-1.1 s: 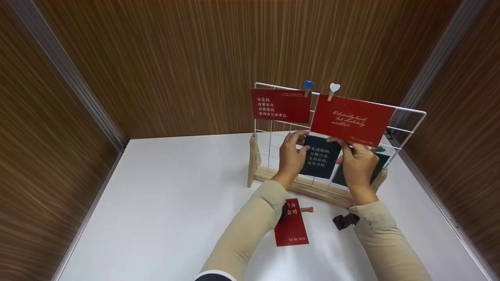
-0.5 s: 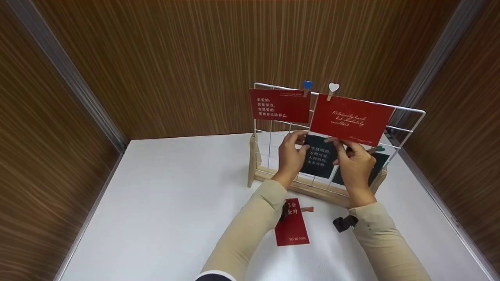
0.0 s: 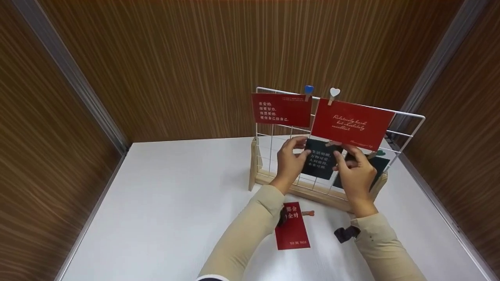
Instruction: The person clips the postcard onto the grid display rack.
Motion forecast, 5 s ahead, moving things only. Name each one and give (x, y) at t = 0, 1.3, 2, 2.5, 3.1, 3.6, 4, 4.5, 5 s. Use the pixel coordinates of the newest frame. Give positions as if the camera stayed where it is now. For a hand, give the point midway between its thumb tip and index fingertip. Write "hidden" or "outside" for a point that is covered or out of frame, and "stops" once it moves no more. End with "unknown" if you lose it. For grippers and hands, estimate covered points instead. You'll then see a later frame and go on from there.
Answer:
small wooden clothespin: (308, 213) (308, 213) (308, 213) (308, 213) (307, 213) (307, 215) (308, 213) (306, 210) (304, 202)
left hand: (313, 142) (293, 183) (286, 200) (284, 206) (283, 207) (283, 207) (282, 205) (279, 204) (279, 199)
right hand: (344, 146) (322, 180) (312, 201) (312, 208) (313, 213) (314, 214) (314, 212) (311, 207) (310, 197)

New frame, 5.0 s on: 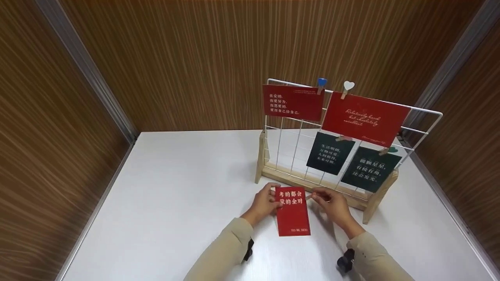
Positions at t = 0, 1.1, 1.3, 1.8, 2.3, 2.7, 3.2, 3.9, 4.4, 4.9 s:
red postcard with large white Chinese characters: (292, 212) (284, 179) (283, 174) (288, 160) (289, 153) (290, 150) (292, 147) stops
small wooden clothespin: (311, 196) (302, 173) (302, 169) (302, 156) (303, 139) (307, 132) (307, 130) (303, 128) stops
left hand: (286, 193) (279, 159) (279, 153) (283, 141) (285, 133) (287, 130) stops
right hand: (317, 192) (310, 170) (311, 167) (311, 154) (314, 138) (318, 130) (317, 126) (312, 125) stops

